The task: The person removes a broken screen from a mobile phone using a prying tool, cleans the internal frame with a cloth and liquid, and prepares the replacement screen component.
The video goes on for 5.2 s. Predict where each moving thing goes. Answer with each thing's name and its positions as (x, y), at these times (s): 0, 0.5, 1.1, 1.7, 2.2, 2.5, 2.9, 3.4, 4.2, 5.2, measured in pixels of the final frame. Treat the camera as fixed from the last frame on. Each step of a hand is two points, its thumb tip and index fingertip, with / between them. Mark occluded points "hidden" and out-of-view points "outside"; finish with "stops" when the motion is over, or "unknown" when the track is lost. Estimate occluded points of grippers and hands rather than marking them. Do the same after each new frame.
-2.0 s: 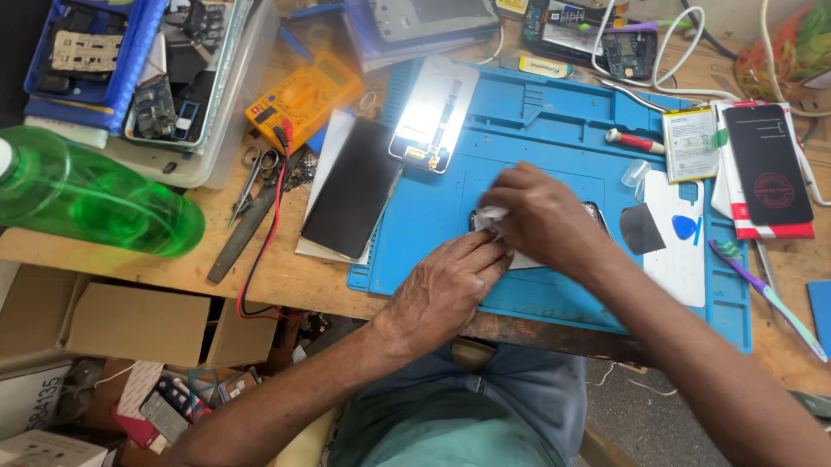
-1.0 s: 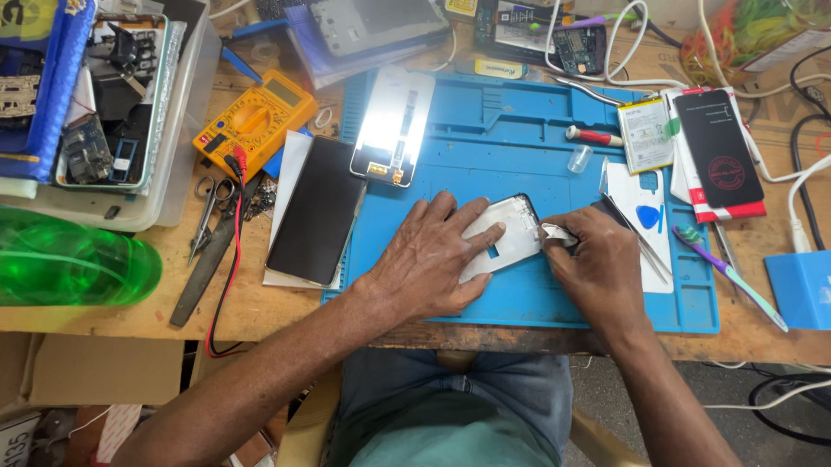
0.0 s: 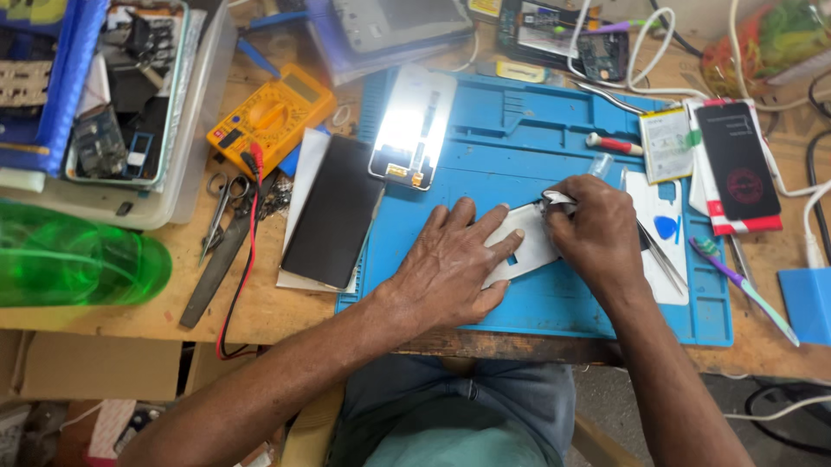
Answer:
silver phone frame with black rim: (512, 249) (515, 251) (514, 252) (514, 250) (514, 252) (512, 253) (513, 256) (537, 239) (518, 267) (509, 254)
small white cleaning cloth: (556, 198) (539, 214) (582, 213) (557, 202) (573, 233) (571, 232) (525, 214) (550, 281) (561, 245) (542, 242)
left hand: (494, 289)/(514, 239) (498, 290)/(516, 238) (499, 288)/(514, 237) (500, 290)/(516, 238) (498, 288)/(514, 237) (497, 290)/(515, 238) (497, 291)/(514, 244) (528, 286)/(537, 207) (512, 292)/(495, 220) (498, 304)/(527, 262)
right hand: (555, 218)/(559, 206) (554, 217)/(531, 204) (576, 212)/(580, 203) (556, 221)/(564, 219) (562, 229)/(567, 226) (557, 224)/(561, 219) (550, 211)/(525, 210) (551, 275)/(546, 266) (562, 240)/(559, 225) (546, 247)/(555, 245)

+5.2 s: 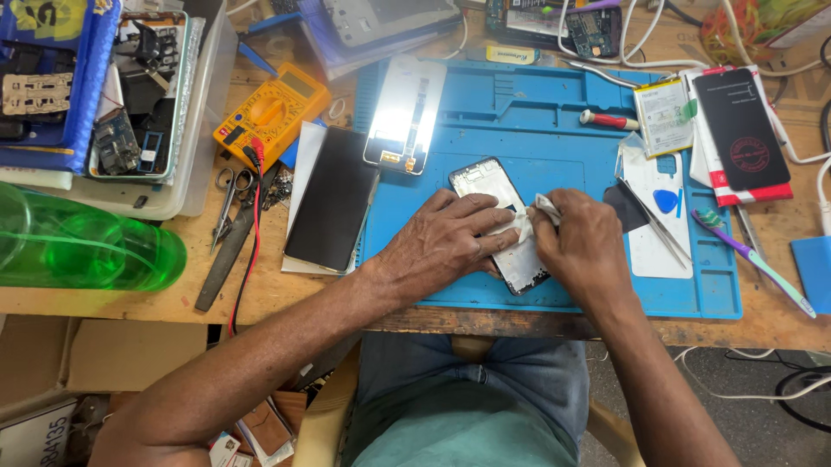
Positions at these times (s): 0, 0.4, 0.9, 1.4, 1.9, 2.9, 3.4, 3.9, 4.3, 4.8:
small white cleaning cloth: (536, 214) (519, 186) (545, 205) (521, 171) (521, 189) (535, 213) (490, 168) (507, 159) (510, 165) (520, 172)
right hand: (540, 219)/(549, 217) (529, 197)/(539, 194) (530, 199)/(538, 196) (513, 180)/(529, 185) (517, 175)/(526, 177) (526, 201)/(533, 198) (499, 164)/(484, 156) (504, 174)/(517, 169) (510, 167)/(505, 155) (512, 174)/(527, 173)

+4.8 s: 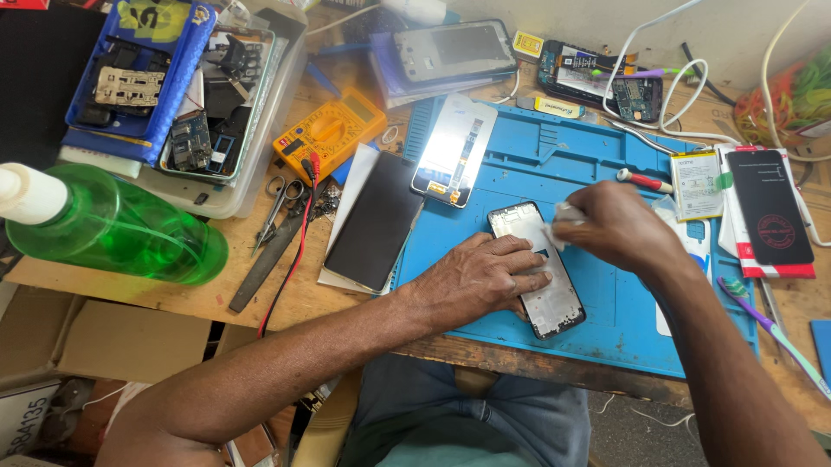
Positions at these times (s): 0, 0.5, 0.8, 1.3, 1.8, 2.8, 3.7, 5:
small white cleaning cloth: (564, 221) (555, 209) (540, 202) (573, 215) (590, 237) (585, 239) (536, 206) (551, 201)
left hand: (521, 319)/(549, 282) (519, 321)/(547, 284) (523, 320)/(550, 285) (524, 320)/(552, 283) (517, 298)/(548, 276) (520, 298)/(550, 277) (522, 301)/(549, 279) (522, 307)/(547, 280)
right hand: (555, 221)/(569, 222) (546, 211)/(558, 206) (547, 207)/(537, 198) (569, 216)/(573, 209) (605, 261)/(580, 214) (593, 242)/(592, 228) (527, 207)/(523, 201) (544, 204)/(529, 189)

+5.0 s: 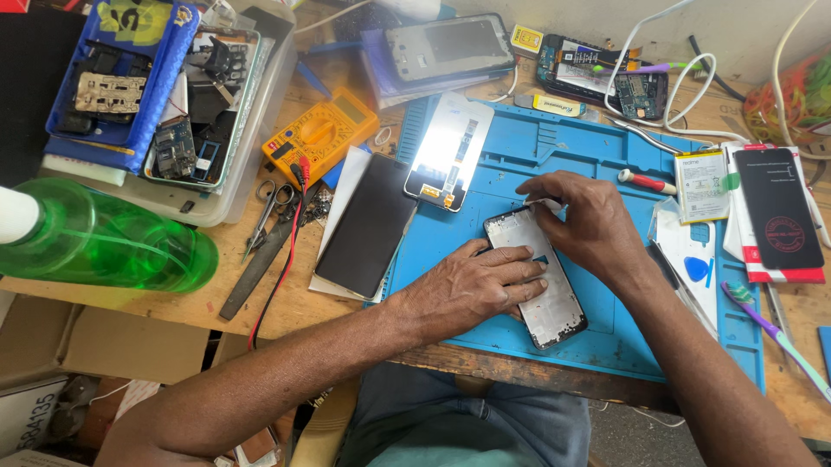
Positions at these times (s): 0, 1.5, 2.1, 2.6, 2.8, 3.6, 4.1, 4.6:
small white cleaning cloth: (545, 204) (563, 263) (640, 318) (558, 261) (594, 314) (566, 263) (645, 322) (612, 311)
left hand: (515, 314)/(541, 286) (512, 308)/(538, 284) (522, 318)/(547, 282) (516, 308)/(545, 282) (518, 305)/(545, 278) (527, 309)/(548, 281) (533, 322)/(570, 275) (541, 335)/(563, 267)
right hand: (538, 207)/(522, 191) (562, 260)/(554, 234) (645, 318)/(656, 289) (564, 251)/(568, 226) (593, 296)/(598, 268) (561, 249)/(568, 225) (653, 313)/(665, 293) (609, 298)/(611, 273)

